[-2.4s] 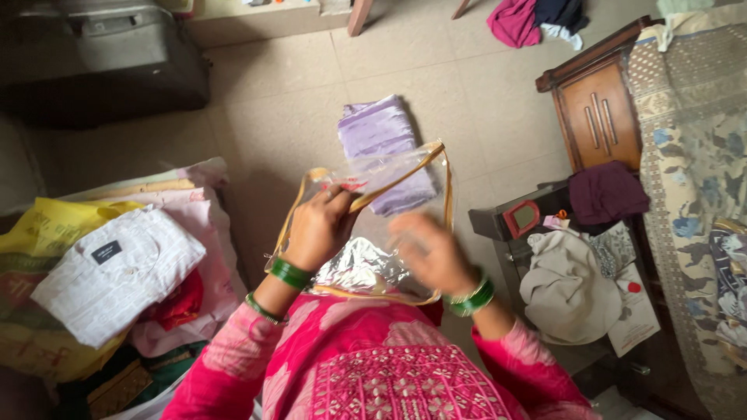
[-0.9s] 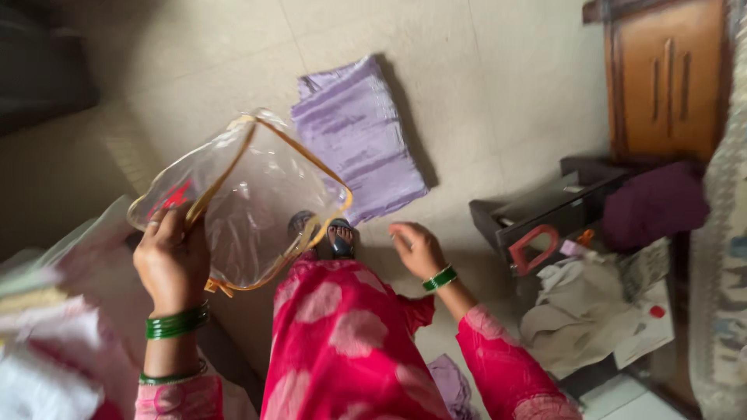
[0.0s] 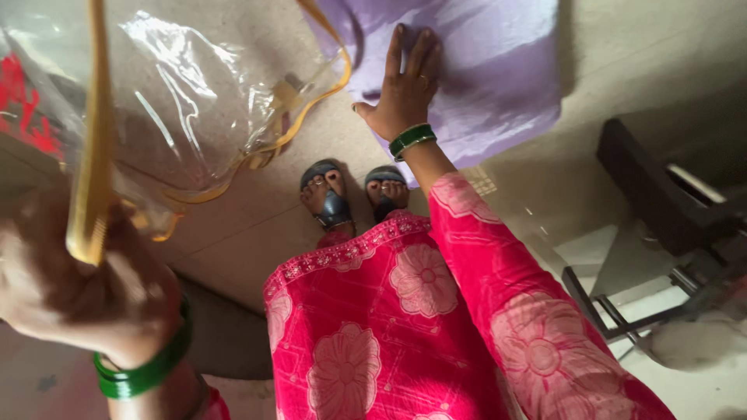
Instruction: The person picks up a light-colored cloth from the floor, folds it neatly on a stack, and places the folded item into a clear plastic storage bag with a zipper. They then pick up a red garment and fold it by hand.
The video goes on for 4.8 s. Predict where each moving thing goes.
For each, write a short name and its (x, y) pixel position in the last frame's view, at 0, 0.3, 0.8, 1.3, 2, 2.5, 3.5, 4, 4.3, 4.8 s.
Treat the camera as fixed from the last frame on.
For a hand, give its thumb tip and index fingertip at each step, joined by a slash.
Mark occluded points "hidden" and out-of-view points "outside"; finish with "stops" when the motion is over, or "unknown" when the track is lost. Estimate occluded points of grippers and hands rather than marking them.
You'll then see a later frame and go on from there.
clear plastic zipper bag with yellow trim: (158, 99) (149, 74) (164, 62) (131, 43) (226, 111) (251, 79) (281, 52) (242, 45) (232, 45) (256, 17)
folded lavender satin cloth: (455, 64) (447, 52) (427, 54) (443, 64) (334, 111) (306, 78) (306, 41) (265, 43) (251, 52) (194, 52)
left hand: (93, 216)/(96, 194) (172, 211)/(152, 199) (193, 185)/(161, 169) (212, 163)/(185, 131) (385, 221)/(393, 172) (296, 211)/(238, 156) (221, 200)/(194, 164) (282, 157)/(260, 108) (373, 100)/(380, 45) (404, 160)/(413, 94)
right hand: (357, 104)/(399, 29) (373, 66)/(413, 17) (489, 18)/outside (524, 155)/(547, 138) (317, 110)/(299, 93) (279, 35)/(274, 8) (227, 128)/(194, 88) (386, 86)/(439, 24) (404, 26)/outside (336, 21)/outside

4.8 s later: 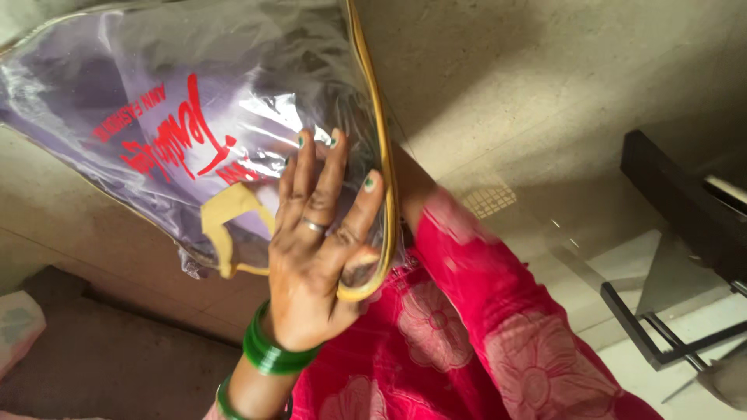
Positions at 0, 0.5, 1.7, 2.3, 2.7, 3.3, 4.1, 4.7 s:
clear plastic zipper bag with yellow trim: (216, 111) (214, 127) (179, 135) (215, 153) (260, 133) (266, 128) (338, 71) (304, 103)
folded lavender satin cloth: (187, 123) (227, 123) (189, 135) (220, 151) (271, 132) (273, 122) (327, 69) (298, 99)
left hand: (383, 246)/(381, 181) (387, 220)/(399, 181) (347, 183)/(339, 129) (182, 291)/(162, 272) (238, 258)/(234, 250) (227, 247)/(190, 243) (314, 127)/(281, 110) (284, 176)/(281, 171)
right hand: (321, 76)/(354, 20) (320, 77)/(348, 23) (344, 124)/(349, 93) (346, 220)/(346, 221) (260, 279)/(258, 252) (266, 207)/(258, 199) (340, 156)/(335, 139) (294, 169)/(292, 154)

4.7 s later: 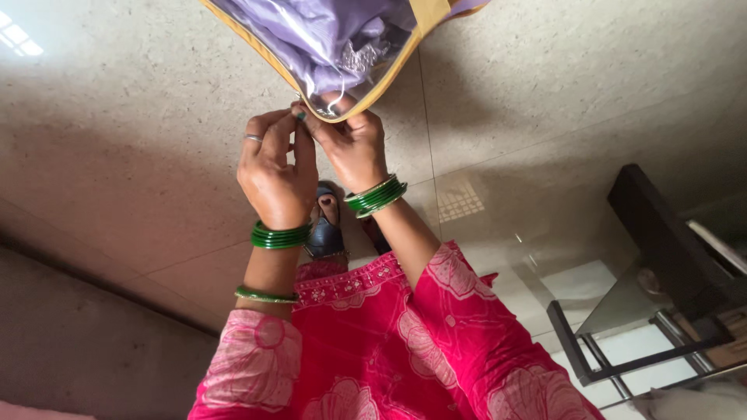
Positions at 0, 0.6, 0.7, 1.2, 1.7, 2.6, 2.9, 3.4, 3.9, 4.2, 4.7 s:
clear plastic zipper bag with yellow trim: (338, 35) (333, 48) (326, 46) outside outside hidden hidden hidden hidden hidden hidden
folded lavender satin cloth: (333, 29) (327, 45) (326, 42) outside outside hidden hidden hidden hidden hidden hidden
left hand: (300, 120)/(298, 113) (300, 69)/(296, 96) (271, 75)/(273, 104) (203, 166)/(192, 178) outside unknown
right hand: (307, 116)/(309, 97) (342, 133)/(341, 118) (378, 141)/(373, 128) (439, 197)/(441, 179) outside unknown

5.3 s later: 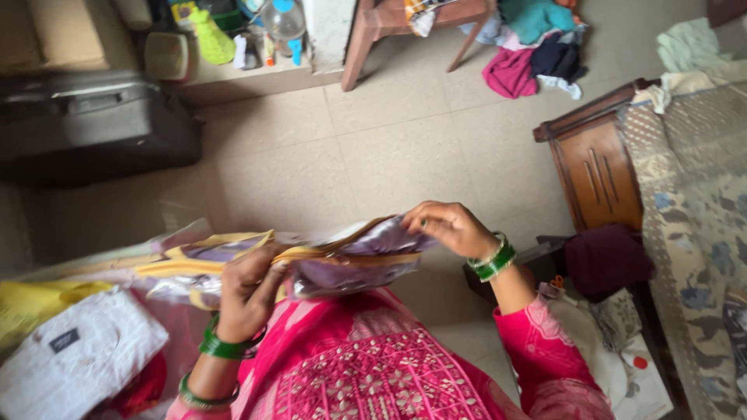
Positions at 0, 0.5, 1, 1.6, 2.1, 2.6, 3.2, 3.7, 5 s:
clear plastic zipper bag with yellow trim: (292, 259) (300, 253) (304, 246) (363, 220) (350, 232) (334, 228) (336, 225) (329, 224) (316, 248)
folded lavender satin cloth: (333, 254) (334, 233) (330, 228) (373, 209) (360, 225) (345, 221) (336, 220) (333, 217) (319, 240)
left hand: (283, 262)/(288, 250) (314, 256)/(321, 238) (285, 268)/(291, 266) (358, 247)/(355, 233) (357, 264)/(364, 249) (341, 253)/(343, 237) (338, 254)/(341, 237) (326, 254)/(329, 236) (312, 276)/(317, 257)
right hand: (419, 225)/(410, 232) (355, 253)/(363, 239) (392, 213)/(394, 212) (403, 221)/(403, 201) (372, 277)/(373, 261) (399, 226)/(400, 209) (359, 229)/(369, 228) (399, 193)/(403, 192) (388, 223)/(389, 221)

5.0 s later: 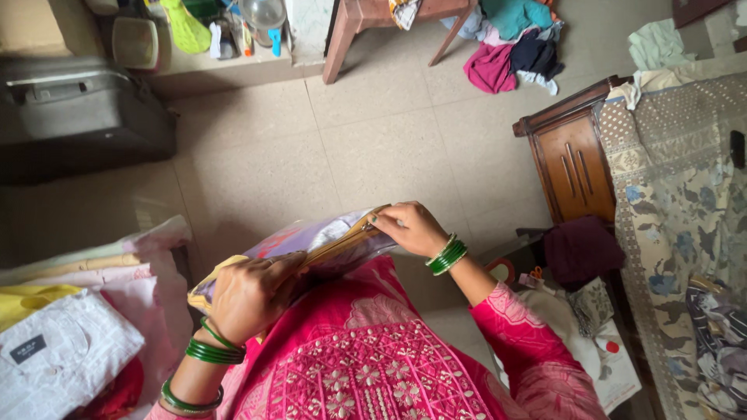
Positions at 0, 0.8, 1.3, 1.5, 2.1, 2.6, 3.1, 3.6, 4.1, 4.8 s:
clear plastic zipper bag with yellow trim: (301, 249) (308, 243) (295, 248) (291, 252) (291, 252) (302, 230) (329, 195) (267, 211) (231, 262) (130, 311)
folded lavender satin cloth: (303, 240) (308, 236) (298, 241) (291, 245) (293, 244) (301, 221) (334, 199) (259, 214) (226, 266) (127, 316)
left hand: (297, 277)/(302, 258) (299, 274)/(307, 253) (310, 278)/(309, 262) (304, 278)/(305, 262) (305, 275)/(306, 262) (313, 243)/(315, 232) (312, 211)/(299, 202) (262, 212)/(254, 203) (237, 250)/(226, 239) outside/(231, 411)
right hand: (373, 221)/(374, 220) (357, 228)/(363, 222) (358, 247)/(363, 255) (372, 223)/(372, 219) (352, 228)/(357, 227) (383, 155)/(387, 158) (378, 155)/(372, 162) (366, 246)/(332, 185) (327, 216)/(312, 193) (192, 229)/(181, 224)

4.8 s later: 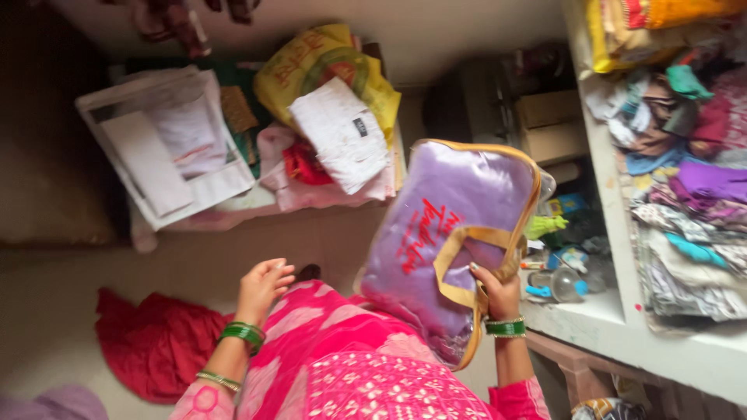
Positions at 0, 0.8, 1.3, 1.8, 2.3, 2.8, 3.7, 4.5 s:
clear plastic zipper bag with yellow trim: (449, 239) (383, 195) (279, 170) (220, 144) (176, 112) (181, 129) stops
folded lavender satin cloth: (449, 239) (383, 199) (274, 175) (214, 146) (172, 112) (178, 130) stops
left hand: (280, 264)/(285, 261) (259, 281)/(258, 277) (172, 237)/(187, 247) (161, 198)/(149, 204) (144, 230)/(148, 231) (179, 252)/(178, 253) (306, 389)/(298, 393) outside
right hand: (476, 267)/(477, 258) (418, 205)/(415, 193) (341, 211)/(342, 206) (292, 207)/(291, 202) (262, 141)/(282, 124) (280, 226)/(278, 209) (363, 267)/(353, 258) (377, 396)/(359, 385)

